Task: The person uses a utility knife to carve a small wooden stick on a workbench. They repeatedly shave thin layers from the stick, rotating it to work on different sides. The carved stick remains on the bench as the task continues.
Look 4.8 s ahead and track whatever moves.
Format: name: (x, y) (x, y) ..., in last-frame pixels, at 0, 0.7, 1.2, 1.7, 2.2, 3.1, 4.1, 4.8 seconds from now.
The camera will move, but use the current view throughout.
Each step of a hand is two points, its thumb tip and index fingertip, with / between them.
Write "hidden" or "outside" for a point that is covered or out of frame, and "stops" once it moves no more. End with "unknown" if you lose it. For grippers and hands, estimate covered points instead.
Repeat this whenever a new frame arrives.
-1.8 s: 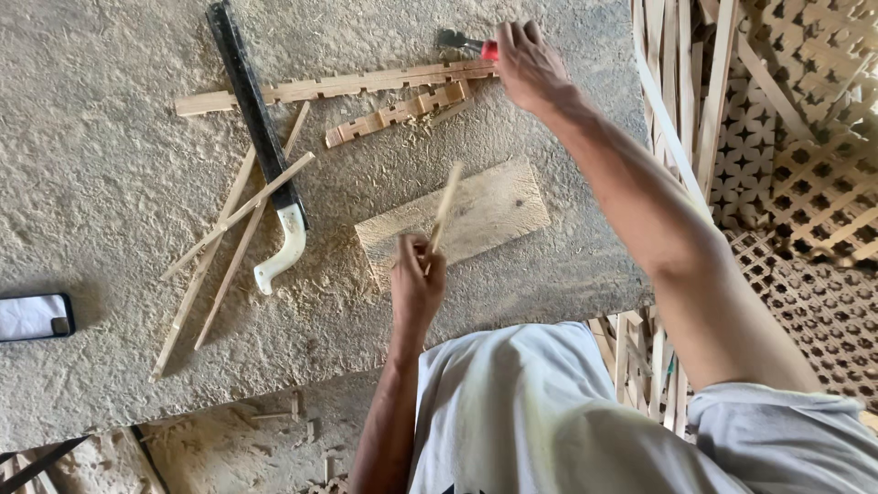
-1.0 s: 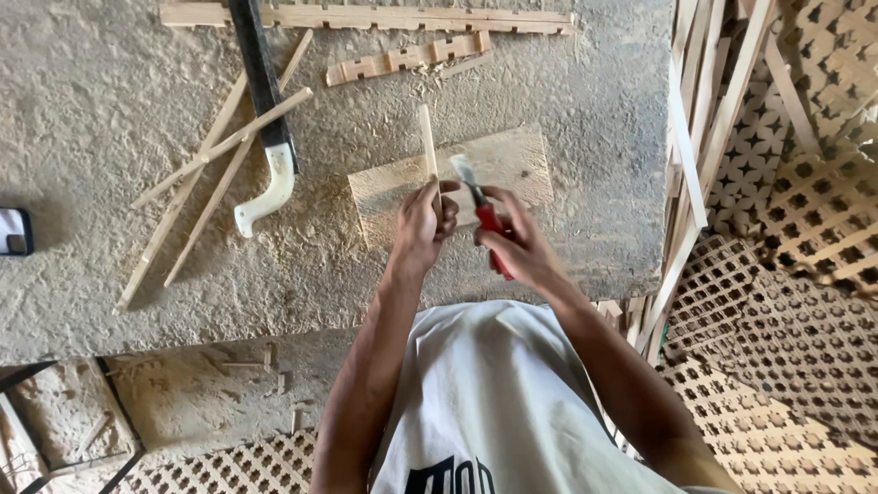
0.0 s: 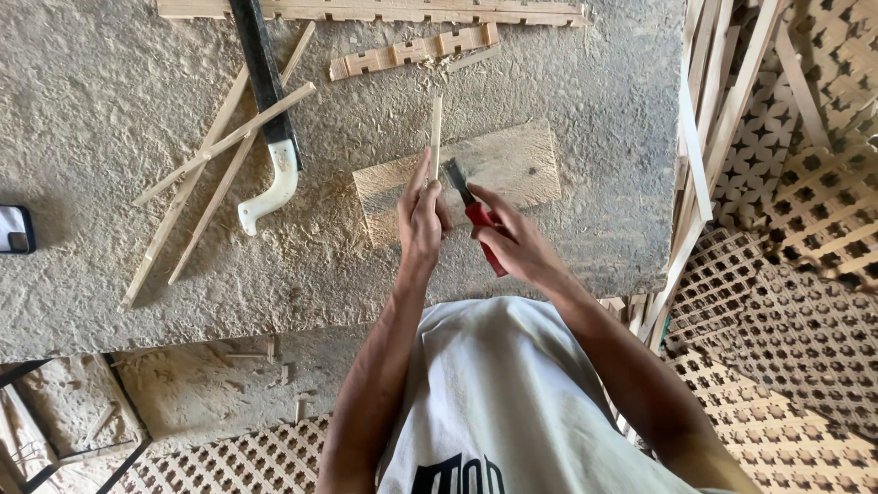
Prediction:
small thin wooden stick: (435, 161) (435, 154) (435, 154) (436, 152) (434, 155) (430, 157) (460, 158) (448, 172)
red-handled utility knife: (476, 217) (466, 203) (460, 184) (461, 203) (454, 183) (448, 150) (496, 227) (494, 234)
left hand: (431, 182)/(425, 152) (428, 176)/(427, 151) (418, 174)/(419, 144) (429, 178)/(426, 149) (427, 176)/(426, 146) (427, 174)/(425, 145) (446, 202)/(452, 186) (446, 201)/(450, 181)
right hand: (477, 228)/(473, 187) (466, 193)/(455, 163) (460, 175)/(453, 151) (467, 201)/(457, 170) (457, 177)/(451, 150) (442, 141)/(441, 120) (488, 225)/(484, 193) (483, 229)/(481, 216)

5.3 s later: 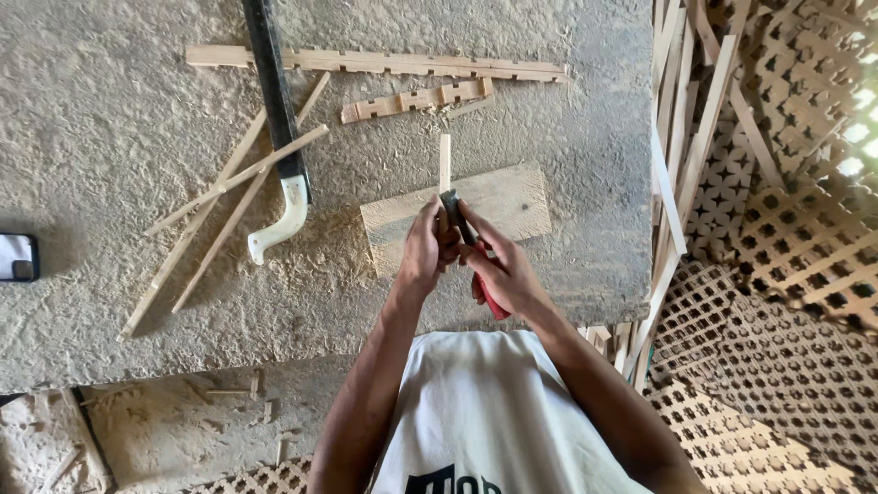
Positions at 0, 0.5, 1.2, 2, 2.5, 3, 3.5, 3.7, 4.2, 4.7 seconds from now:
small thin wooden stick: (444, 199) (467, 199) (465, 213) (456, 204) (453, 204) (452, 216) stops
red-handled utility knife: (475, 257) (498, 256) (494, 249) (491, 244) (488, 250) (482, 242) stops
left hand: (436, 195)/(438, 233) (476, 207)/(489, 219) (467, 204)/(479, 232) (466, 199)/(473, 230) (460, 197)/(466, 218) (454, 208)/(467, 230) (458, 210)/(465, 232) (452, 213)/(465, 238) (446, 205)/(472, 236) (451, 206)/(458, 215)
right hand: (466, 249)/(463, 205) (489, 249)/(483, 209) (488, 249)/(477, 204) (482, 240)/(472, 203) (477, 239)/(466, 207) (478, 234)/(468, 193) (475, 235)/(465, 198) (477, 238)/(465, 202) (476, 232)/(467, 197) (478, 230)/(469, 198)

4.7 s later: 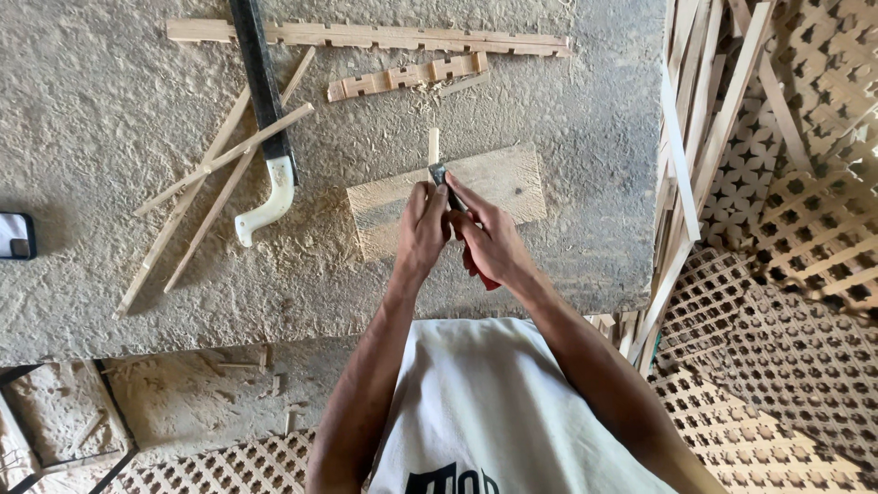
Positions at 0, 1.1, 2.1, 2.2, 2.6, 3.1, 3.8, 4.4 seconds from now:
small thin wooden stick: (434, 196) (436, 210) (430, 214) (431, 215) (436, 212) (431, 218) (434, 211) (446, 231)
left hand: (437, 187)/(445, 197) (439, 186)/(452, 219) (446, 192)/(449, 230) (443, 191)/(448, 230) (457, 193)/(449, 229) (453, 195)/(436, 242) (434, 185)/(451, 198) (447, 207)/(462, 230)

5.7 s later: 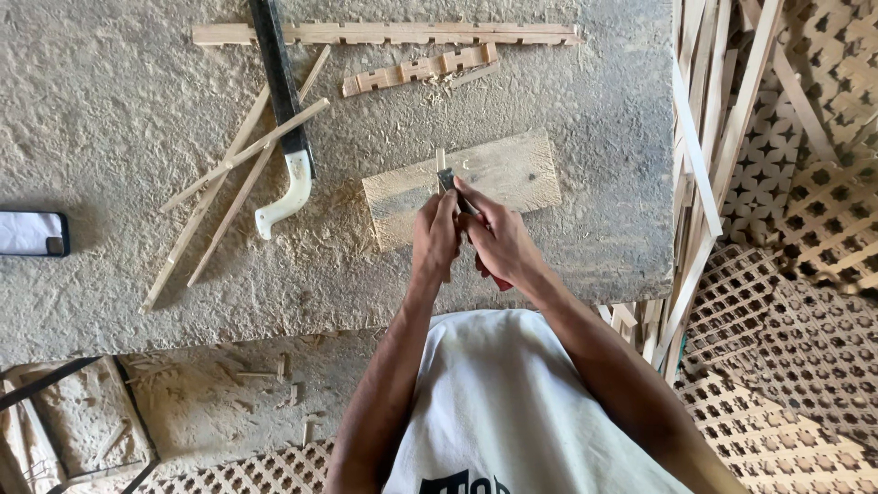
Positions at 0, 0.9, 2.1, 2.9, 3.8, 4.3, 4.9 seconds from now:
red-handled utility knife: (475, 231) (465, 220) stops
left hand: (451, 190)/(460, 214) (445, 190)/(450, 228) (444, 179)/(449, 223) (450, 183)/(454, 195) (431, 179)/(456, 202) (446, 183)/(454, 198) (444, 185)/(448, 217)
right hand: (469, 218)/(455, 185) (461, 209)/(453, 175) (457, 204)/(449, 165) stops

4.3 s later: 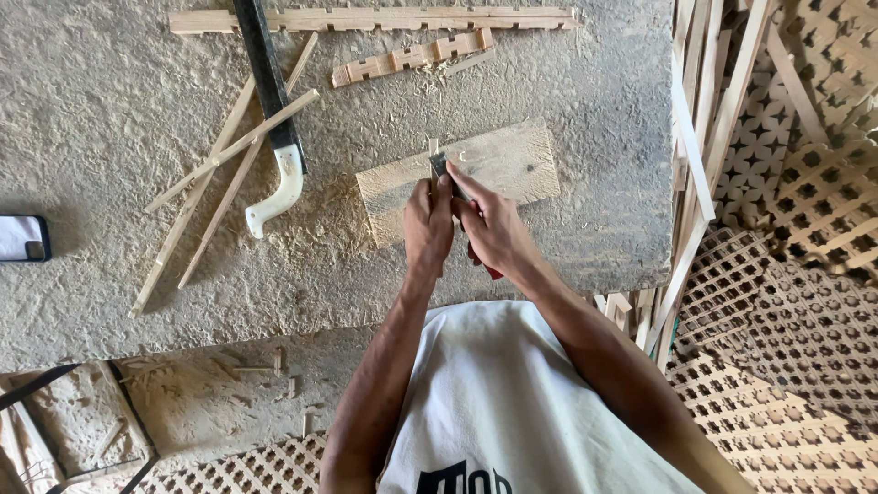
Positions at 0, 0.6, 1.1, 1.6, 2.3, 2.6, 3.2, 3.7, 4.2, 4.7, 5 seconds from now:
red-handled utility knife: (466, 217) (463, 211) (461, 214) (462, 211) (464, 214) (465, 212) (466, 221) (464, 220) (470, 234) (464, 235) (464, 227)
left hand: (444, 176)/(452, 191) (442, 178)/(446, 210) (437, 181)/(447, 210) (442, 178)/(450, 217) (441, 181)/(447, 211) (447, 180)/(452, 216) (438, 180)/(450, 204) (445, 184)/(445, 224) (436, 181)/(447, 207) (438, 194)/(446, 218) (440, 188)/(448, 220)
right hand: (464, 201)/(450, 166) (459, 200)/(449, 161) (458, 200)/(447, 165) (460, 204)/(450, 165) (463, 204)/(452, 166) (461, 203)/(454, 164) (462, 208)/(451, 174) (460, 209)/(452, 170) (458, 219)/(448, 184) (460, 223)/(447, 188) (459, 214)/(448, 179)

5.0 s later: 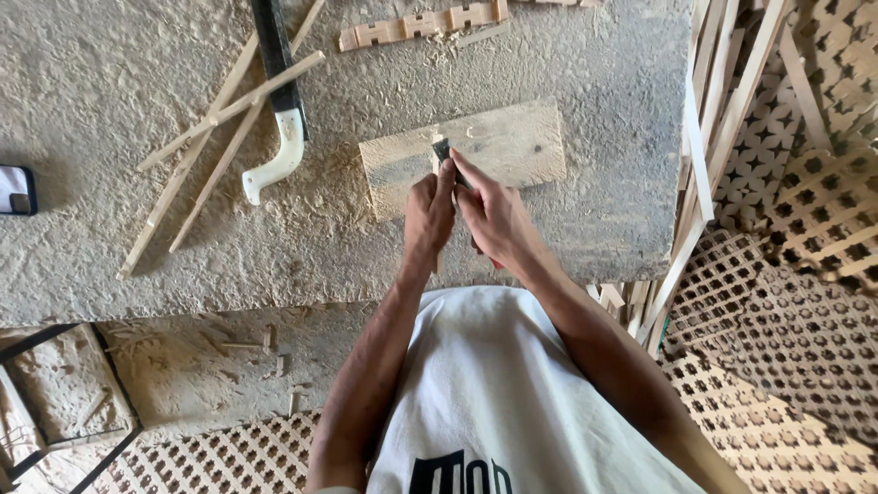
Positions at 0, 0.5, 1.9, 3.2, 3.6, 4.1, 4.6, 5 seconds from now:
small thin wooden stick: (436, 202) (438, 194) (453, 182) (450, 177) (445, 165) (448, 170) stops
red-handled utility knife: (469, 204) (472, 186) (488, 188) (504, 181) (493, 202) (484, 201) (485, 197) (483, 191)
left hand: (447, 165)/(452, 199) (450, 162)/(453, 195) (463, 143)/(469, 175) (444, 144)/(467, 165) (441, 149)/(461, 154) (435, 151)/(461, 174) (460, 153)/(467, 178) (460, 149)/(466, 176)
right hand: (465, 191)/(456, 154) (470, 179)/(460, 141) (482, 174)/(471, 138) (489, 166)/(492, 123) (480, 184)/(477, 143) (470, 182)/(468, 158) (477, 183)/(469, 149) (476, 178)/(468, 146)

